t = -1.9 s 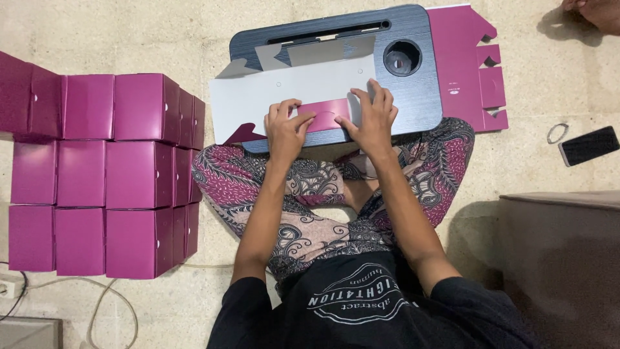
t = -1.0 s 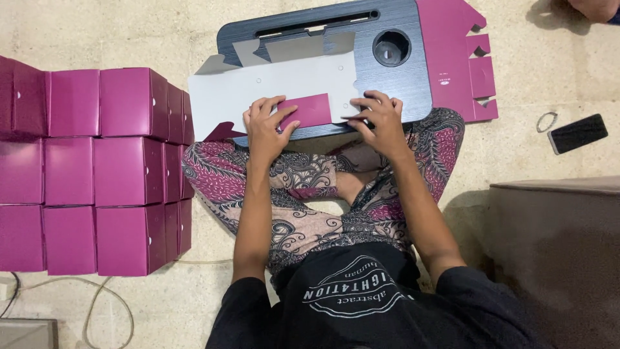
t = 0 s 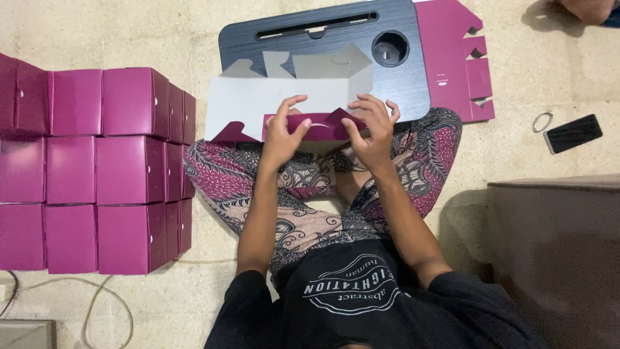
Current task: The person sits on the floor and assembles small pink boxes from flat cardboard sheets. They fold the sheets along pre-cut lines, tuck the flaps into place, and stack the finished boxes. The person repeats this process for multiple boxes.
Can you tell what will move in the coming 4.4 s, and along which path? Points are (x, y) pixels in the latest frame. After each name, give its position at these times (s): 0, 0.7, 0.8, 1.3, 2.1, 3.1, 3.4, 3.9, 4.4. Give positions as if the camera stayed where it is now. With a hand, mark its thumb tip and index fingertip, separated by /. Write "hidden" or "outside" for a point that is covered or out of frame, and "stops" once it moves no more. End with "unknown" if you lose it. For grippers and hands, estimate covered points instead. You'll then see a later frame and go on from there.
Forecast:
pink cardboard box: (291, 99) (297, 138) (296, 137) (300, 160) (339, 149) (319, 91) (329, 98) (324, 96) (326, 93)
left hand: (308, 125)/(305, 97) (310, 140)/(307, 114) (287, 149)/(274, 126) (286, 169)/(268, 154) (326, 211)/(325, 187) (340, 127)/(338, 135) (324, 137)/(313, 139) (284, 139)/(280, 140) (315, 134)/(309, 132)
right hand: (343, 116)/(349, 119) (344, 129)/(347, 133) (350, 127)/(353, 134) (347, 148)/(349, 149) (346, 162)/(345, 163) (322, 101)/(340, 58) (337, 152)/(332, 129) (337, 113)/(338, 119) (327, 120)/(333, 125)

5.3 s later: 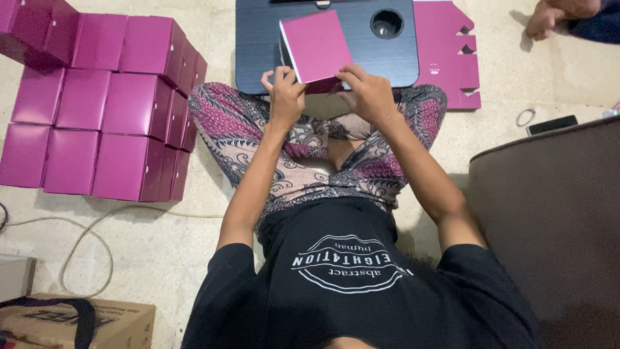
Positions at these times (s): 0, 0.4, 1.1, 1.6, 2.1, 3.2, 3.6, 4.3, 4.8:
pink cardboard box: (316, 50) (314, 47) (328, 44) (304, 46) (304, 47) (300, 40) (316, 84) (331, 168) (333, 181)
left hand: (301, 83)/(307, 86) (300, 90)/(319, 60) (317, 77)/(332, 23) (313, 78)/(322, 76) (307, 38)/(316, 32) (305, 79)/(323, 60) (292, 53)/(260, 17) (310, 118)/(315, 107) (307, 134)/(318, 126)
right hand: (334, 95)/(338, 76) (337, 88)/(345, 77) (339, 77)/(349, 77) (325, 77)/(335, 74) (325, 71)/(326, 69) (308, 72)/(332, 38) (345, 51)/(356, 65) (355, 129)/(346, 115) (353, 132)/(346, 126)

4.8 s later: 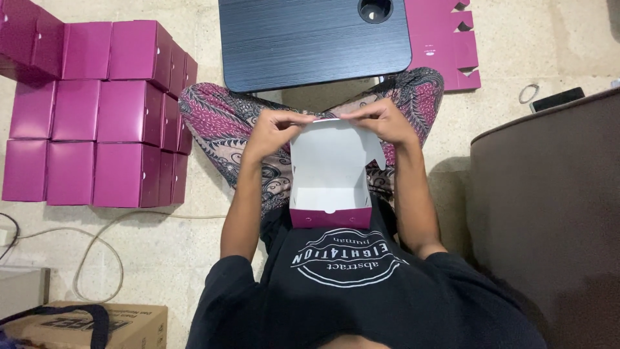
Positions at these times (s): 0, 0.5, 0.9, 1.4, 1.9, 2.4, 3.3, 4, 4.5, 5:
pink cardboard box: (331, 174) (328, 173) (328, 178) (325, 162) (318, 71) (306, 54) (302, 62) (307, 61) (308, 58) (311, 56)
left hand: (301, 129)/(312, 120) (307, 134)/(303, 115) (306, 136)/(302, 116) (292, 146)/(292, 135) (276, 48)/(269, 29) (278, 49)/(256, 18) (264, 73)/(267, 72) (269, 77)/(265, 69) (274, 77)/(269, 70) (274, 76)/(271, 67)
right hand: (349, 123)/(341, 117) (347, 130)/(342, 135) (335, 136)/(328, 119) (362, 153)/(360, 140) (359, 55)/(354, 56) (343, 35)/(344, 44) (336, 46)/(335, 55) (351, 38)/(350, 45) (354, 31)/(356, 36) (354, 26)/(354, 26)

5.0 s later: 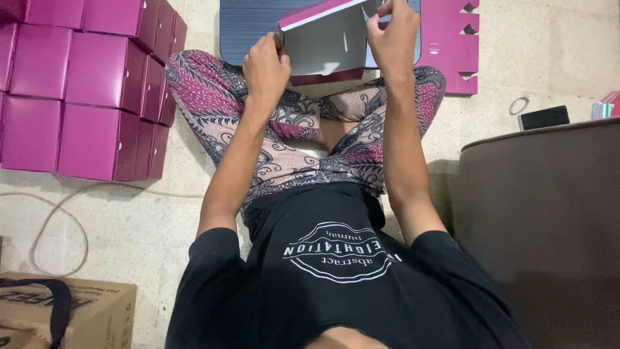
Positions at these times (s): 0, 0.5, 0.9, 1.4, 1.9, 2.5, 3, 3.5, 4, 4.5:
pink cardboard box: (325, 41) (328, 43) (330, 43) (334, 42) (341, 42) (341, 43) (346, 42) (353, 39) (349, 37) (343, 43)
left hand: (282, 56)/(280, 45) (288, 57)/(278, 37) (287, 58)/(282, 43) (290, 58)/(288, 45) (297, 57)/(290, 41) (297, 57)/(290, 33) (304, 58)/(298, 44) (306, 59)/(301, 45) (311, 57)/(301, 40) (294, 43)/(295, 25)
right hand: (377, 15)/(378, 16) (380, 18)/(379, 17) (383, 15)/(383, 15) (388, 14)/(387, 8) (380, 31)/(380, 30) (393, 15)/(393, 10) (393, 25)/(404, 7) (382, 34)/(389, 21) (384, 29)/(389, 22) (372, 37)/outside

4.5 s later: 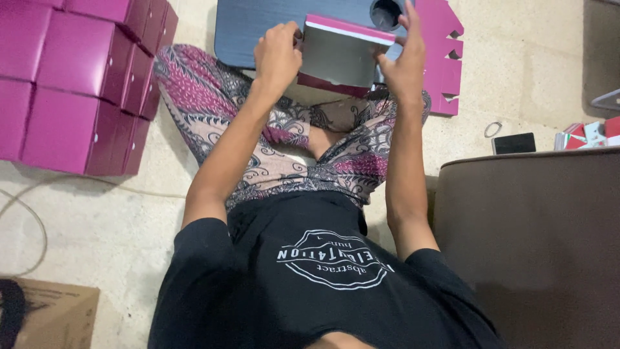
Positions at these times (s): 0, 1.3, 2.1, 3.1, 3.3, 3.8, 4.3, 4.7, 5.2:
pink cardboard box: (342, 55) (344, 50) (343, 52) (347, 53) (348, 52) stops
left hand: (293, 50)/(296, 32) (318, 65)/(302, 30) (321, 62)/(304, 37) (311, 64)/(313, 48) (315, 65)/(313, 52) (314, 62)/(312, 48) (314, 65)/(310, 50) (318, 63)/(311, 42) (313, 65)/(314, 43)
right hand: (370, 52)/outside (367, 57)/(365, 40) (360, 60)/(364, 44) (374, 51)/(375, 36) (377, 48)/(379, 32) (377, 55)/(377, 40) (392, 42)/(389, 24) (391, 39)/(387, 22) (390, 41)/(389, 19)

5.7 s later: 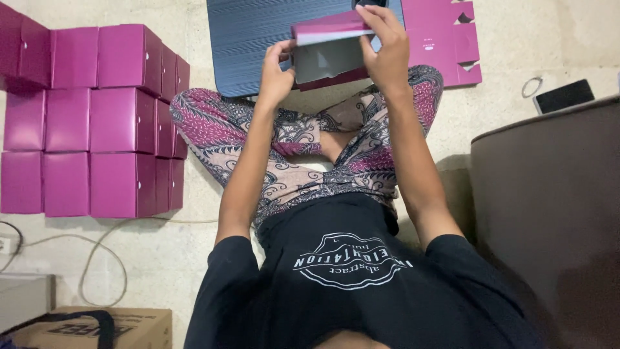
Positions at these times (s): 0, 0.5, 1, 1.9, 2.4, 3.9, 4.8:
pink cardboard box: (331, 48) (331, 47) (328, 47) (327, 47) (321, 47) (286, 25) outside
left hand: (295, 69)/(300, 44) (286, 68)/(290, 49) (286, 44)/(286, 40) (281, 51)/(283, 40) (301, 42)/outside (263, 51)/(251, 45) outside
right hand: (364, 33)/(360, 5) (357, 52)/(380, 4) (309, 83)/(301, 62) (311, 84)/(300, 75) (316, 80)/(322, 79) (323, 36)/(324, 13) (309, 73)/(300, 71)

